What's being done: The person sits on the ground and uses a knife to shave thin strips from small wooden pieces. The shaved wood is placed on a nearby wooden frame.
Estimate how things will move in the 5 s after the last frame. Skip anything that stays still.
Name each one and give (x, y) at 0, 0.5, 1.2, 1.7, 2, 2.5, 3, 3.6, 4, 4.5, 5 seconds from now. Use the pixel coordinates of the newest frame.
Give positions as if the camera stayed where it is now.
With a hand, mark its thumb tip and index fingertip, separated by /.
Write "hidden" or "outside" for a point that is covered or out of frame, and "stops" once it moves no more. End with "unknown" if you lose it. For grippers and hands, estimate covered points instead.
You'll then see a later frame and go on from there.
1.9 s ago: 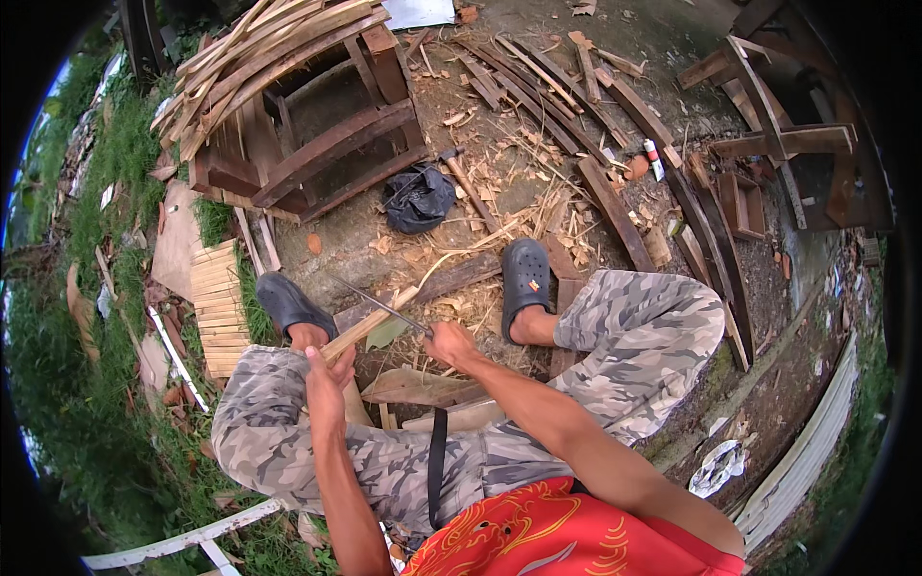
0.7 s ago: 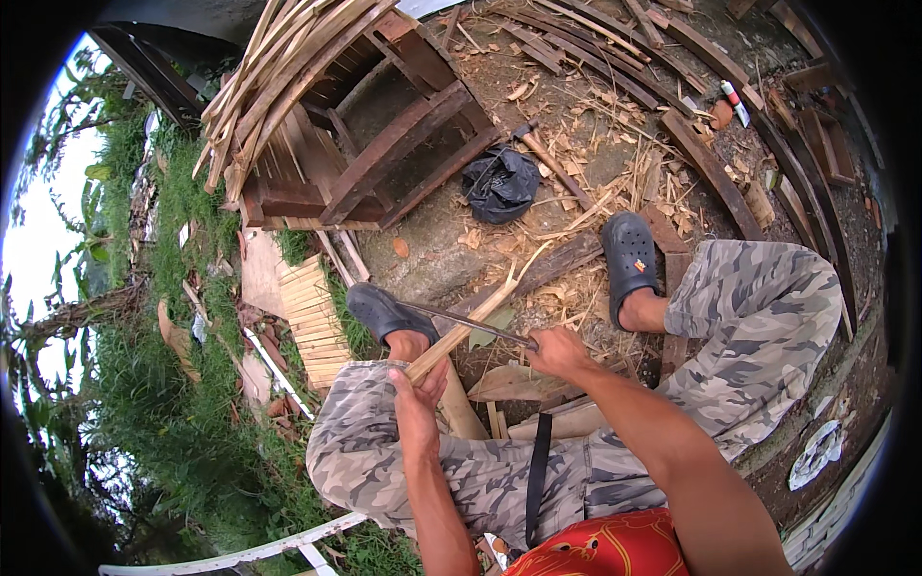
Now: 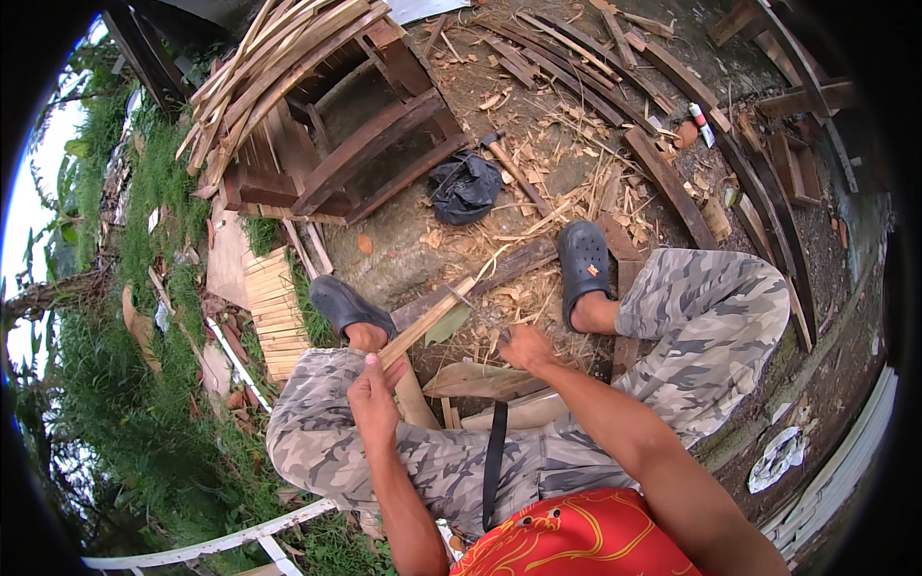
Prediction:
long knife with wooden handle: (483, 315) (475, 317) (489, 315) (494, 315) (483, 315) (495, 309) (493, 307) (456, 309) (491, 318) (485, 315) (505, 307)
left hand: (368, 354)/(391, 355) (391, 363)/(397, 364) (380, 347)/(390, 353) (358, 342)/(375, 351) (345, 332)/(365, 339) (353, 336)/(368, 345) (366, 330)/(383, 347) (380, 334)/(407, 346) (389, 348)/(411, 357) (361, 349)/(386, 352) (378, 341)/(399, 345)
right hand: (503, 344)/(511, 342) (499, 343)/(506, 342) (511, 343)/(516, 340) (524, 343)/(532, 339) (499, 338)/(510, 335) (507, 331)/(515, 330) (509, 335)/(517, 330) (483, 341)/(490, 342) (513, 346)/(523, 343) (497, 349)/(503, 347) (522, 336)/(531, 333)

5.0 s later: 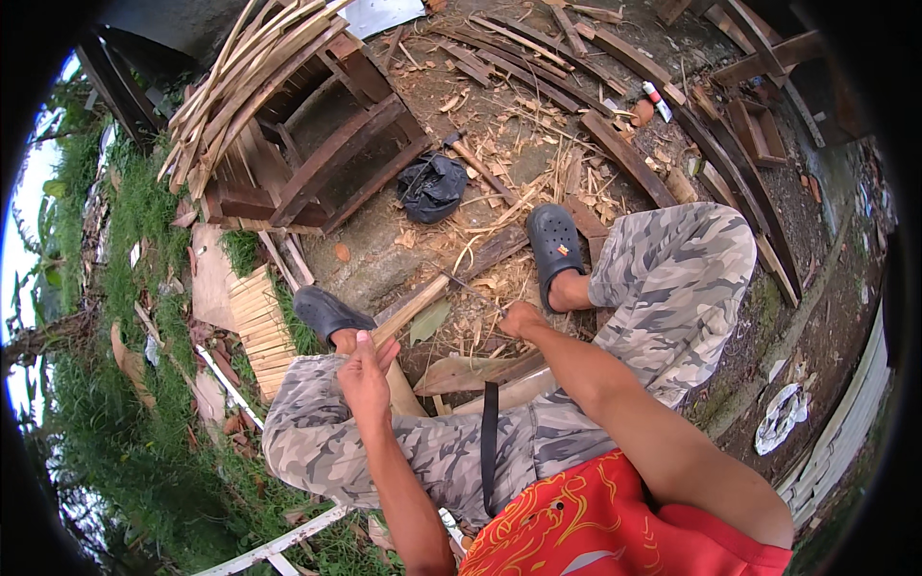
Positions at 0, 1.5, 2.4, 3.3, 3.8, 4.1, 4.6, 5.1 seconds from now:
long knife with wooden handle: (484, 298) (465, 316) (458, 312) (445, 311) (445, 313) (462, 306) (446, 307) (492, 288)
pale flat wooden slat: (405, 314) (410, 329) (411, 328) (418, 328) (418, 324) (421, 318) (423, 325) (431, 312)
left hand: (361, 334)/(382, 338) (377, 370)/(397, 367) (378, 371)/(398, 366) (399, 371)/(402, 363) (397, 365)/(407, 384) (392, 364)/(401, 397) (393, 387)/(388, 376) (399, 381)/(391, 366)
right hand: (504, 324)/(513, 321) (477, 344)/(487, 345) (477, 342)/(483, 342) (476, 332)/(483, 330) (479, 338)/(482, 334) (491, 329)/(498, 327) (481, 319)/(486, 313) (519, 306)/(524, 302)

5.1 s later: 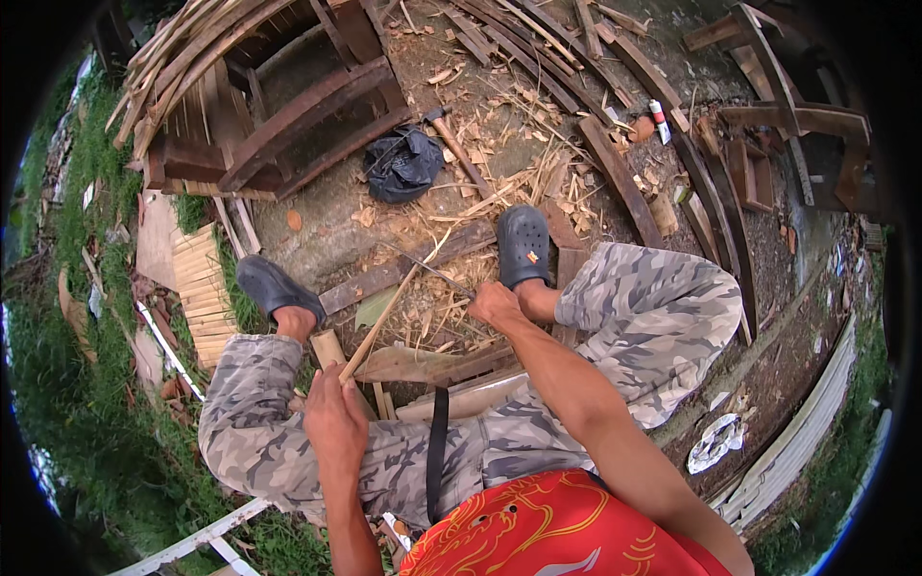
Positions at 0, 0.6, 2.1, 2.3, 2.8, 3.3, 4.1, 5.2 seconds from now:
long knife with wooden handle: (449, 281) (439, 275) (403, 302) (435, 292) (399, 304) (441, 286) (386, 306) (373, 326)
pale flat wooden slat: (386, 311) (371, 310) (362, 317) (363, 316) (360, 325) (360, 322) (366, 327) (362, 317)
left hand: (345, 385)/(337, 366) (316, 369)/(328, 385) (320, 362)/(338, 370) (320, 362)/(340, 367) (323, 365)/(342, 369) (321, 363)/(343, 367) (332, 363)/(359, 364) (315, 361)/(347, 351)
right hand: (476, 305)/(481, 300) (468, 302)/(474, 297) (437, 320)/(443, 317) (447, 317)/(455, 317) (434, 324)/(442, 320) (453, 315)/(463, 313) (408, 339)/(420, 337) (420, 348)/(423, 341)

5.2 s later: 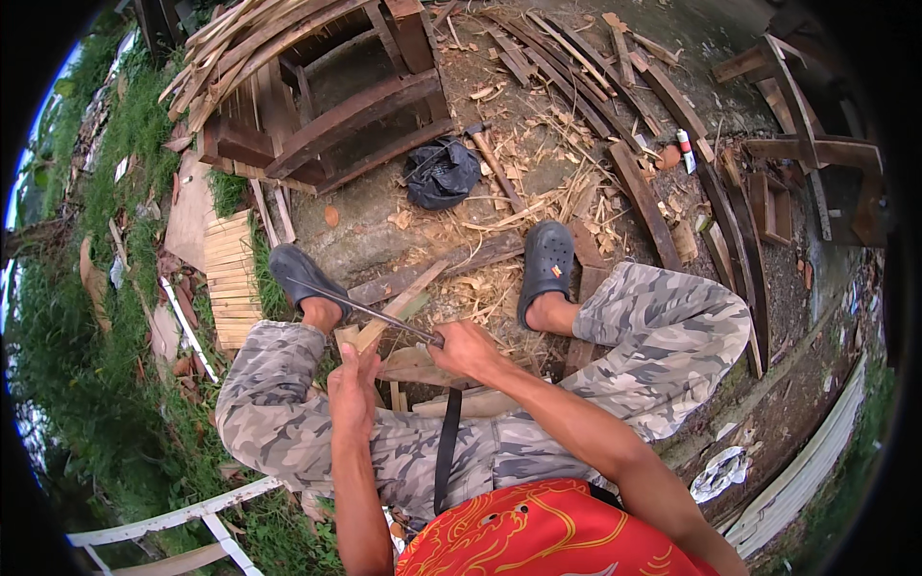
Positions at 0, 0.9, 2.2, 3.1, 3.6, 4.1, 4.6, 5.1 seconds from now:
long knife with wooden handle: (399, 324) (444, 305) (516, 257) (487, 287) (468, 303) (479, 283) (489, 263) (515, 101)
pale flat wooden slat: (392, 311) (393, 303) (274, 271) (372, 214) (369, 195) stops
bundle of thin wooden slats: (259, 32) (259, 32) (259, 32) (259, 32) (259, 32) (259, 32) (259, 32) (288, 7)
left hand: (343, 347)/(373, 342) (331, 343)/(361, 339) (194, 322)/(223, 309) (314, 275)/(324, 269) (304, 251)/(311, 244) (322, 249)/(329, 246) (315, 195)/(325, 204) outside
right hand: (442, 349)/(446, 343) (457, 335)/(467, 334) (538, 284)/(553, 273) (534, 292)/(535, 286) (525, 300)/(527, 298) (521, 294)/(540, 276) (524, 282)/(547, 260) (556, 182)/(586, 184)

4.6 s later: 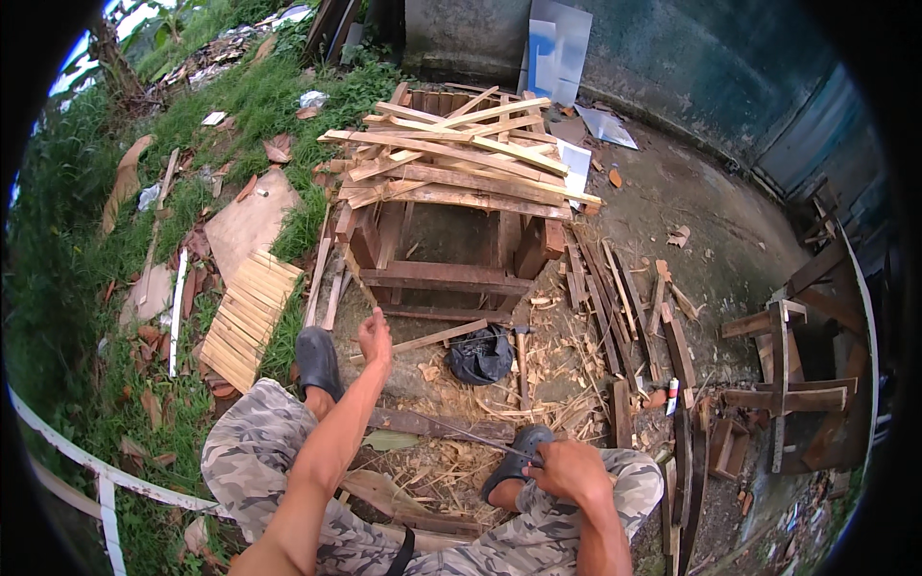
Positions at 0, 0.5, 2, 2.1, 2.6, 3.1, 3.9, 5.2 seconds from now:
long knife with wooden handle: (504, 448) (583, 347) (495, 361) (469, 329) (456, 256) (456, 247) (453, 241) (536, 389)
bundle of thin wooden slats: (458, 156) (468, 153) (474, 164) (478, 164) (468, 163) (464, 164) (464, 168) (552, 265)
left hand: (376, 310)/(376, 320) (479, 108)/(453, 95) (497, 107)/(461, 116) (489, 103)/(456, 109) (415, 100)/(385, 83) (379, 149)/(377, 143) (478, 83)/(471, 81) (558, 286)/(548, 178)
right hand: (526, 471)/(546, 461) (584, 415)/(599, 420) (485, 391)/(486, 416) (461, 342)/(463, 366) (446, 207)/(440, 222) (471, 184)/(451, 209) (469, 184)/(443, 207) (544, 308)/(504, 345)

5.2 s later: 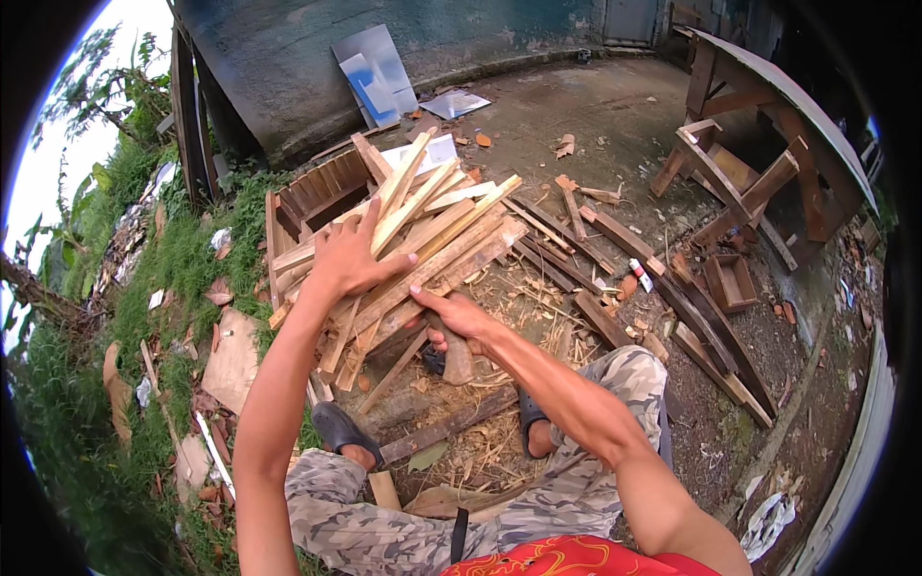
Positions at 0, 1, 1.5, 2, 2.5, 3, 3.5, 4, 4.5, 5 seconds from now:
long knife with wooden handle: (454, 341) (605, 252) (590, 266) (572, 273) (517, 343) (511, 339) (489, 334) (490, 332) (481, 330) (487, 321)
pale flat wooden slat: (393, 373) (393, 373) (393, 373) (393, 373) (393, 373) (405, 363) (336, 296) (341, 267) stops
bundle of thin wooden slats: (411, 252) (530, 243) (515, 261) (498, 274) stops
left hand: (416, 264)/(372, 199) (547, 252)/(500, 260) (530, 275)/(505, 285) (472, 358)/(465, 359) (399, 390)/(387, 385) (392, 383)/(388, 381) (325, 322)/(311, 316) (327, 284)/(317, 269) (338, 281)/(331, 264) (336, 284)/(330, 268)
right hand: (415, 284)/(412, 326) (561, 262)/(584, 274) (548, 269)/(575, 272) (575, 292)/(590, 290) (544, 363)/(553, 344) (544, 360)/(550, 340) (516, 354)/(523, 336) (514, 354)/(529, 340) (510, 350)/(517, 330) (510, 340)/(520, 324)

